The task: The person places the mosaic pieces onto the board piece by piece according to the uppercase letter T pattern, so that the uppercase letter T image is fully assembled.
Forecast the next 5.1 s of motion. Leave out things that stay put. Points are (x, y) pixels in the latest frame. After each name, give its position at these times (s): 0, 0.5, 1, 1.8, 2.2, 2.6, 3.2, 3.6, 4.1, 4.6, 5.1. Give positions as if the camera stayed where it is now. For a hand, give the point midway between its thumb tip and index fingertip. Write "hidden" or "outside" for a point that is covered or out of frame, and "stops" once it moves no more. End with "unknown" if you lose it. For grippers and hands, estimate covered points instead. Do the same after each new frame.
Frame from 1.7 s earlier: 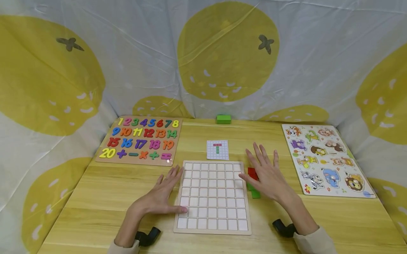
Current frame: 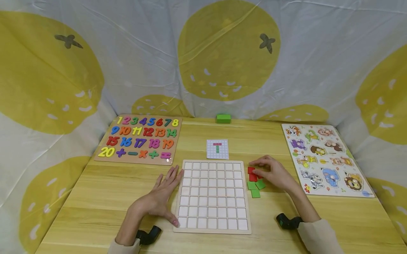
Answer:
red square tile: (251, 170) (251, 170) (250, 167) (250, 165) (248, 165) (233, 169) (221, 174) stops
right hand: (248, 169) (248, 170) (248, 168) (247, 166) (244, 167) (229, 171) (217, 175) (217, 175) (216, 176) (216, 176) (236, 170)

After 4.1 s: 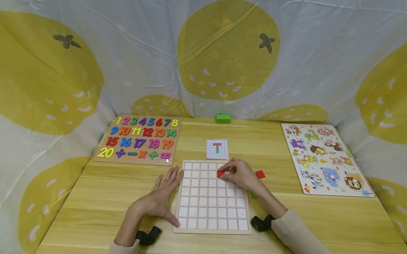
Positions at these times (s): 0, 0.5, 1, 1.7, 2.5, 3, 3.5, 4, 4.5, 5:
red square tile: (259, 174) (259, 174) (259, 174) (259, 174) (260, 174) (260, 174) (260, 174) (260, 170) (239, 170) (216, 172)
right hand: (216, 176) (216, 176) (236, 170) (257, 172) (256, 174) (256, 175) (256, 175) (255, 171) (235, 172) (212, 175)

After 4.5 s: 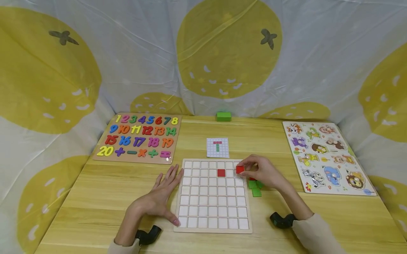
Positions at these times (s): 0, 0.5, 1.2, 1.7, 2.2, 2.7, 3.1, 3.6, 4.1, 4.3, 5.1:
red square tile: (240, 169) (217, 171) (213, 172) stops
right hand: (235, 171) (212, 174) (207, 174) (208, 175) (208, 174) (207, 174) (209, 171) (239, 166) (248, 174) stops

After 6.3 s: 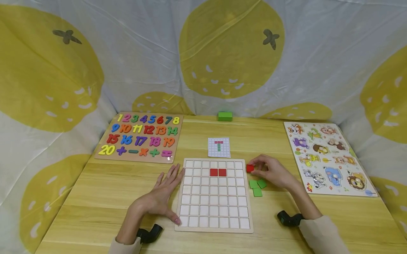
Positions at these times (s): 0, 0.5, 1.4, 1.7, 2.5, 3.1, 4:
red square tile: (250, 169) (220, 170) (206, 172) stops
right hand: (246, 170) (217, 173) (200, 173) (200, 174) (199, 174) (226, 170) (257, 185)

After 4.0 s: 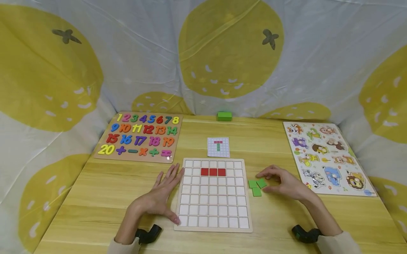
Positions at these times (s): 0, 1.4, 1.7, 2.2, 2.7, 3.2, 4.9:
green square tile: (261, 183) (261, 179) (250, 176) (221, 180) (213, 181) stops
right hand: (256, 184) (256, 181) (245, 178) (216, 183) (208, 183) (207, 182) (229, 177)

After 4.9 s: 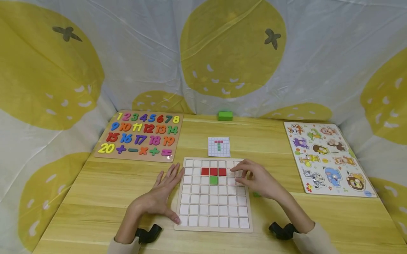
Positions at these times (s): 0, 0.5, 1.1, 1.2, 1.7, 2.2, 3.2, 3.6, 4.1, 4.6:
green square tile: (253, 184) (253, 184) (253, 183) (253, 183) (253, 183) (254, 183) (222, 180) (215, 187) stops
right hand: (229, 177) (250, 182) (246, 185) (246, 186) (247, 186) (248, 184) (217, 183) (209, 189) stops

